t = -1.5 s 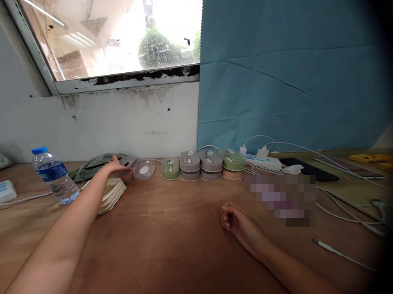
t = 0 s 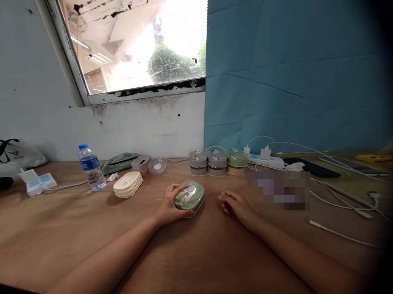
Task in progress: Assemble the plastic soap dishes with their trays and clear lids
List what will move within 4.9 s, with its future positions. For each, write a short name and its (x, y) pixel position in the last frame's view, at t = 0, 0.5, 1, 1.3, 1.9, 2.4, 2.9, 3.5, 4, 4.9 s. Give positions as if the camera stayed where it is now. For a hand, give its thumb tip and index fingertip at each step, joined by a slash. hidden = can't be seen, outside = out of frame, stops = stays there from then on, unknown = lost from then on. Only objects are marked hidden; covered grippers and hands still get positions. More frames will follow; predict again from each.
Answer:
green plastic soap dish: (190, 200) (189, 207) (189, 207) (189, 207) (189, 207) (189, 207) (189, 207) (192, 205) (197, 205) (203, 207)
clear plastic lid: (190, 194) (180, 197) (169, 189) (170, 188) (159, 162) (160, 165) stops
cream soap dish tray: hidden (189, 208) (189, 208) (189, 208) (189, 208) (189, 208) (189, 208) (191, 206) (197, 206) (210, 208)
left hand: (192, 215)/(190, 188) (186, 201)/(182, 188) (166, 187)/(162, 181) (168, 200)/(172, 200) (161, 170)/(165, 165) (161, 169)/(162, 164) (160, 170)/(162, 164) (197, 218)/(184, 189) (195, 209)/(185, 196) (195, 209)/(195, 197)
right hand: (218, 197)/(224, 203) (215, 198)/(223, 205) (216, 198)/(223, 205) (215, 199)/(222, 207) (215, 202)/(222, 208) (215, 201)/(222, 207) (215, 201)/(222, 207) (215, 200)/(222, 206) (210, 205)/(209, 213) (213, 202)/(212, 206)

